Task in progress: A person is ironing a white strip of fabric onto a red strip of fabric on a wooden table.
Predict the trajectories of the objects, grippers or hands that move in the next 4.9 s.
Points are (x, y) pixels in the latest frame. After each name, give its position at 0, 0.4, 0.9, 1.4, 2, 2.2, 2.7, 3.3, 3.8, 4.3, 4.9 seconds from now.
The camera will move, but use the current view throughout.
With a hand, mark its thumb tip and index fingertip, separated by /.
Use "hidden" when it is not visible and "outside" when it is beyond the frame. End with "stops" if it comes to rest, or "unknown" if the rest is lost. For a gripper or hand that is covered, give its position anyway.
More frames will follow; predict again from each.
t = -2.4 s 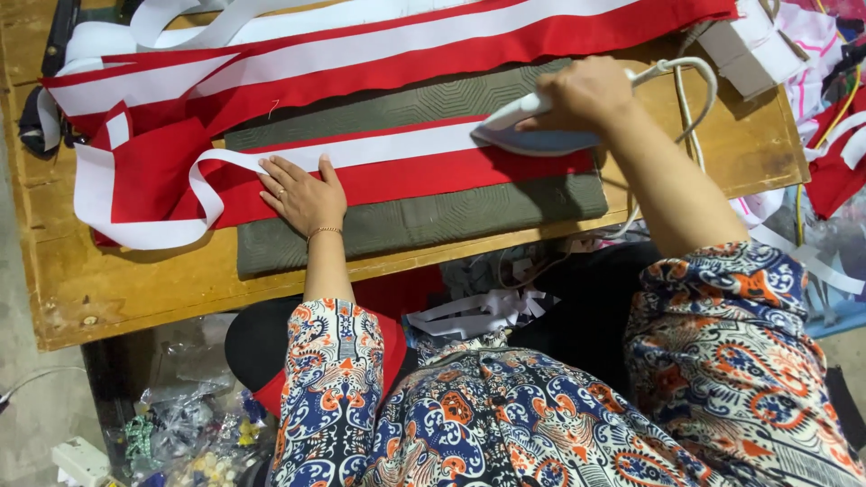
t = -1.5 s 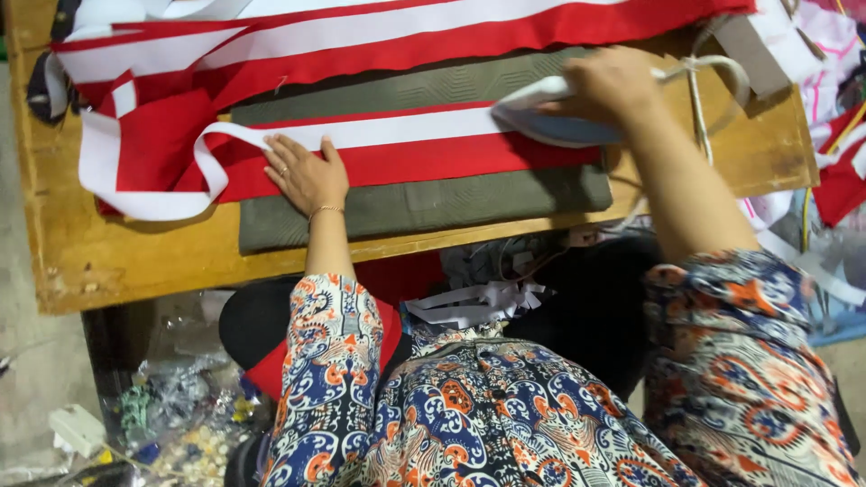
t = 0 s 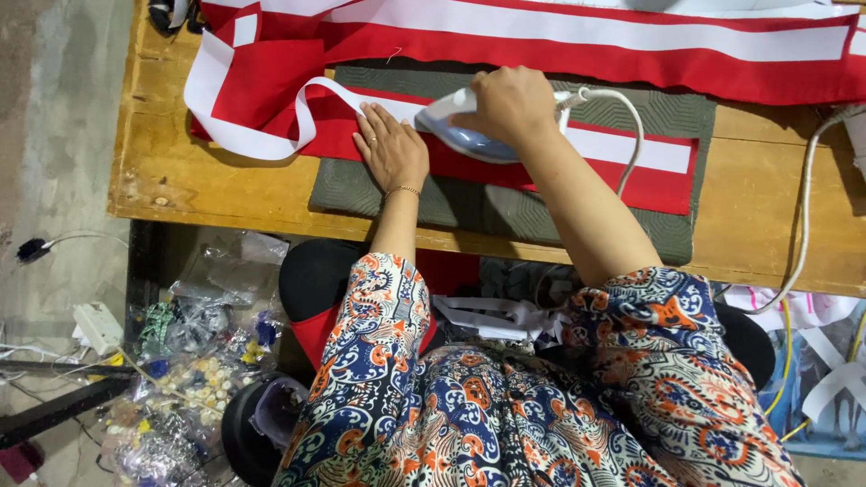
white and blue iron: (484, 124) (522, 131) (689, 157) (539, 127) (552, 142) (636, 149) (628, 146) (525, 131) (687, 155) (514, 127) (684, 158)
red fabric strip: (341, 133) (441, 153) stops
white fabric strip: (386, 107) (413, 113) (409, 116) (398, 113) (415, 114) (414, 115) (408, 113) (411, 113) stops
right hand: (450, 117)/(485, 93) (485, 124)/(529, 110) (667, 148)/(722, 132) (506, 122)/(551, 99) (522, 135)/(564, 115) (609, 143)/(662, 128) (597, 147)/(651, 124) (489, 133)/(532, 109) (664, 153)/(720, 133) (483, 126)/(522, 101) (654, 154)/(709, 136)

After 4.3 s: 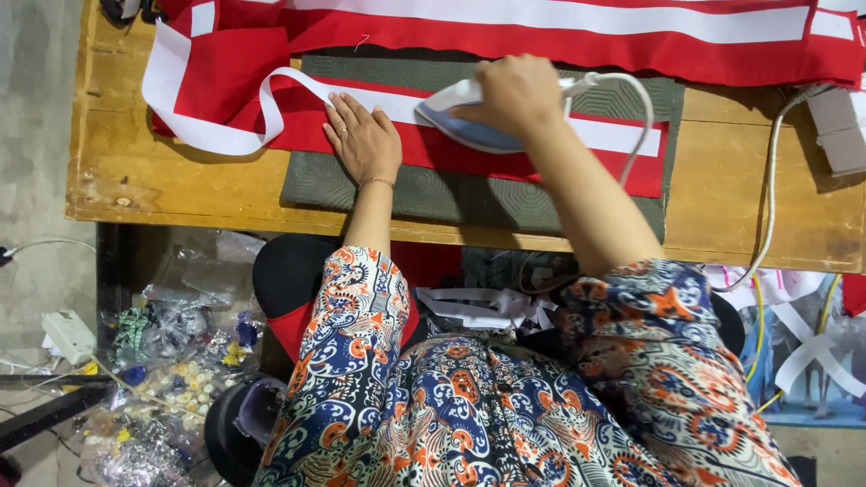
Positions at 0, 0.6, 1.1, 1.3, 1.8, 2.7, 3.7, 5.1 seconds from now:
white and blue iron: (484, 116) (654, 143) (522, 124) (462, 113) (598, 138) (480, 110) (546, 132) (391, 105)
red fabric strip: (414, 146) (417, 146) (416, 149) (414, 150) (418, 148) (417, 149) (407, 150) (371, 151)
white fabric strip: (379, 104) (385, 105) (379, 106) (372, 104) (383, 105) (379, 105) (379, 106) (317, 106)
left hand: (375, 109)/(341, 94) (383, 105)/(339, 96) (375, 112)/(341, 97) (373, 115)/(342, 97) (373, 114)/(342, 96) (375, 113)/(345, 97) (375, 110)/(339, 88) (323, 125)/(313, 103)
right hand: (453, 116)/(492, 89) (624, 140)/(677, 120) (487, 124)/(531, 102) (427, 112)/(466, 88) (569, 135)/(617, 115) (445, 111)/(483, 86) (514, 131)/(560, 110) (353, 100)/(387, 77)

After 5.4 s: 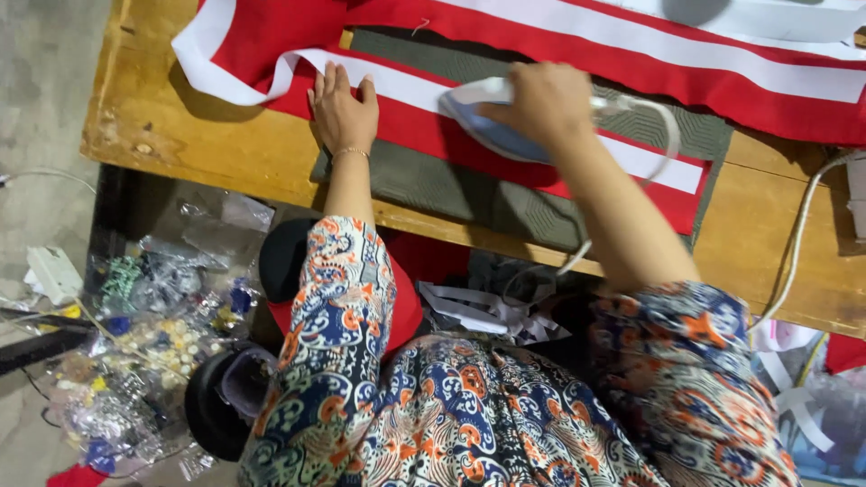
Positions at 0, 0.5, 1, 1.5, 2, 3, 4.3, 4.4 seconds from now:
white and blue iron: (514, 120) (656, 166) (461, 98) (533, 126) (671, 173) (600, 157) (688, 202) (713, 211)
red fabric strip: (398, 126) (397, 120) (397, 126) (399, 122) (402, 123) (404, 127) (431, 150) (431, 150)
white fabric strip: (368, 76) (370, 75) (361, 75) (375, 77) (382, 80) (368, 79) (430, 113) (430, 118)
left hand: (365, 76)/(342, 65) (356, 75)/(338, 61) (349, 87)/(340, 67) (366, 71)/(342, 65) (374, 77)/(345, 66) (367, 81)/(367, 74) (420, 105)/(416, 112) (420, 109)/(414, 122)
right hand: (477, 108)/(521, 92) (634, 158)/(686, 140) (425, 88)/(465, 63) (500, 119)/(548, 100) (650, 166)/(708, 152) (568, 149)/(617, 133) (653, 189)/(710, 185) (688, 204)/(745, 192)

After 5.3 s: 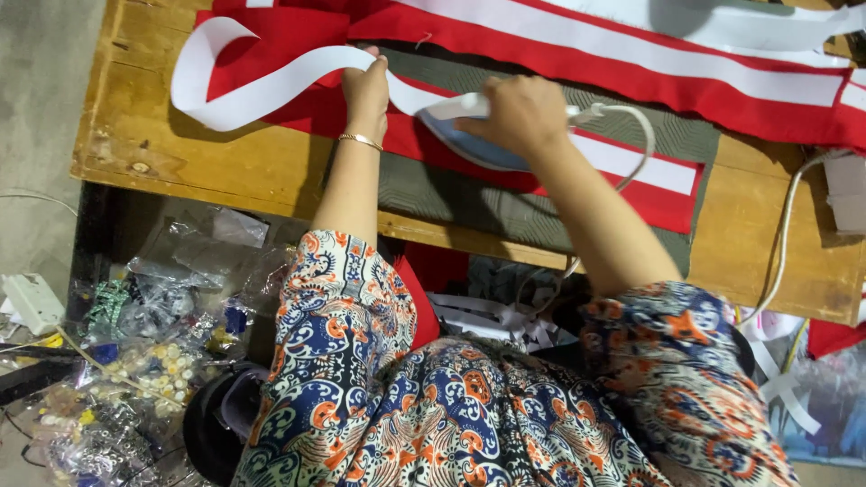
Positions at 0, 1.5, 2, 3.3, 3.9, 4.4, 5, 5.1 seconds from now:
white and blue iron: (487, 131) (471, 123) (677, 174) (664, 176) (532, 141) (572, 151) (651, 175) (603, 161)
left hand: (381, 62)/(377, 51) (363, 58)/(365, 65) (359, 67)/(359, 72) stops
right hand: (456, 125)/(499, 104) (442, 110)/(482, 92) (644, 159)/(696, 154) (634, 162)/(684, 155) (499, 134)/(543, 117) (534, 140)/(580, 131) (621, 163)/(670, 157) (572, 154)/(620, 141)

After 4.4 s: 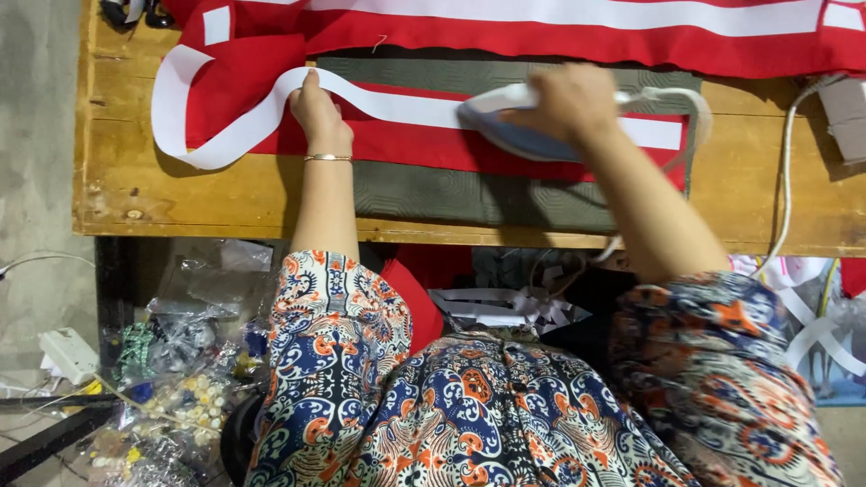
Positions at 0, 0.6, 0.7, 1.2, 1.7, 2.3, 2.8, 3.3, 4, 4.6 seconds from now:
white and blue iron: (533, 122) (620, 135) (562, 130) (430, 118) (706, 146) outside (856, 109) (841, 113) (833, 128) (833, 128)
red fabric strip: (392, 145) (392, 145) (392, 145) (392, 145) (392, 145) (446, 143) (454, 134) stops
white fabric strip: (336, 84) (340, 83) (337, 83) (331, 89) (361, 100) (384, 105) (383, 90) stops
left hand: (310, 74)/(317, 88) (314, 75)/(319, 82) (313, 75)/(319, 84) (306, 77)/(314, 90) (347, 96)/(347, 104) (435, 123)/(424, 98) (450, 117)/(420, 92) (451, 115)/(423, 92) (446, 115)/(418, 95) (445, 111)/(419, 93)
right hand: (500, 116)/(546, 98) (596, 124)/(647, 108) (543, 123)/(590, 101) (405, 112)/(444, 85) (644, 117)/(695, 114) (821, 120)/(861, 105) (767, 145)/(810, 130) (749, 144)/(784, 139) (676, 163)/(705, 171) (583, 147)/(571, 159)

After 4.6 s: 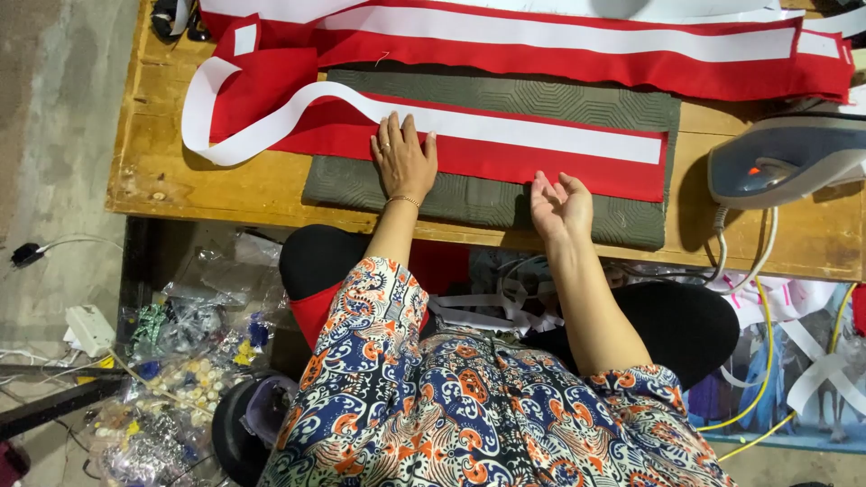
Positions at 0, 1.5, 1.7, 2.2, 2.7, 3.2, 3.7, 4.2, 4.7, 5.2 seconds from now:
red fabric strip: (447, 154) (404, 175) (403, 177) (410, 165) (391, 167) (391, 157) (387, 159) (384, 163) (391, 163) (392, 168)
white fabric strip: (379, 110) (423, 142) (427, 142) (408, 130) stops
left hand: (433, 136)/(410, 119) (494, 173)/(484, 140) (487, 173)/(480, 155) (391, 140)/(373, 106) (359, 139)/(345, 121) (314, 118)/(304, 106) (295, 144)/(268, 128) (299, 144)/(292, 143) (303, 148)/(293, 150) (324, 171)/(306, 145)
right hand: (561, 175)/(554, 187) (652, 68)/(662, 64) (544, 128)/(545, 122) (519, 156)/(536, 129) (541, 153)/(553, 135) (617, 172)/(632, 180) (630, 154)/(627, 175) (634, 121)/(621, 143) (654, 139)/(661, 145) (643, 173)/(663, 174)

